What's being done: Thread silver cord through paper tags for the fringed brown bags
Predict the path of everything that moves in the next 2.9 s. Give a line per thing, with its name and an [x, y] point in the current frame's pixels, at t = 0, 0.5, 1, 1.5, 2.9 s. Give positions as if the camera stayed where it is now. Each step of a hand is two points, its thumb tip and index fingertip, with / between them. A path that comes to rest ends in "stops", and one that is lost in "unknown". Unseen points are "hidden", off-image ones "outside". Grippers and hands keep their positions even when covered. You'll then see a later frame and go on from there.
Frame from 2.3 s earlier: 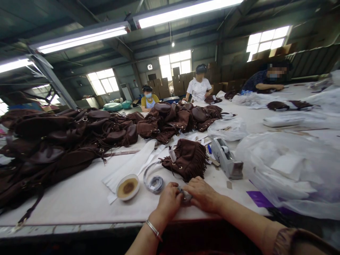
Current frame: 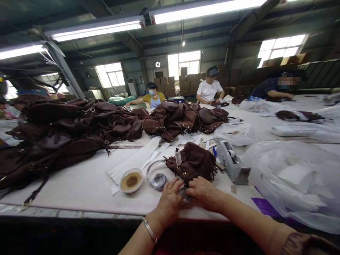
left hand: [185, 203]/[186, 200] [187, 208]/[185, 198] [185, 203]/[190, 197] [184, 203]/[186, 196] [187, 196]/[185, 196]
right hand: [191, 198]/[190, 197] [186, 205]/[188, 202] [191, 183]/[187, 185] [191, 195]/[187, 196] [194, 198]/[194, 201]

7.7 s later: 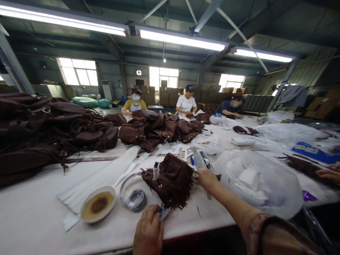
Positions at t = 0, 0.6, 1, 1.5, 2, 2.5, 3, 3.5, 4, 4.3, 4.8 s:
brown and white paper tag strip: hidden [202, 191] [199, 189] [198, 199] [180, 224] [176, 224] [169, 220] [163, 216] [169, 216] [167, 217] [160, 211]
left hand: [157, 220]/[162, 213] [160, 219]/[162, 212] [161, 219]/[163, 213] [160, 218]/[163, 212] [165, 206]/[164, 210] [170, 207]/[167, 214] unknown

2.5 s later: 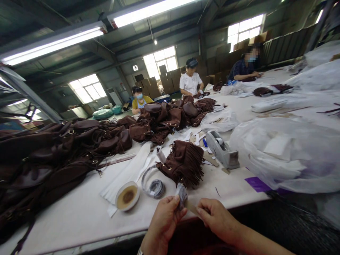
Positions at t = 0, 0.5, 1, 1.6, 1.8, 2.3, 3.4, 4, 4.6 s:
silver cord bundle: [181, 196] [180, 197] [180, 198] [181, 198] [180, 198] [176, 201] [176, 202] [178, 204] [179, 201]
brown and white paper tag strip: [192, 208] [185, 204] [179, 201] [183, 201] [182, 202] [175, 197] [176, 201] hidden hidden

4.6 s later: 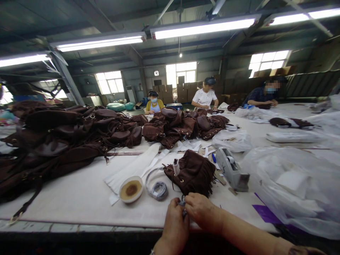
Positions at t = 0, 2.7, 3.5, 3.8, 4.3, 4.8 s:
silver cord bundle: [183, 207] hidden [190, 198] [190, 202] [192, 203] [197, 202]
right hand: [187, 220]/[186, 213] [247, 179]/[245, 183] [199, 208]/[200, 215] [195, 204]/[198, 212] [194, 204]/[199, 212] [192, 204]/[199, 213]

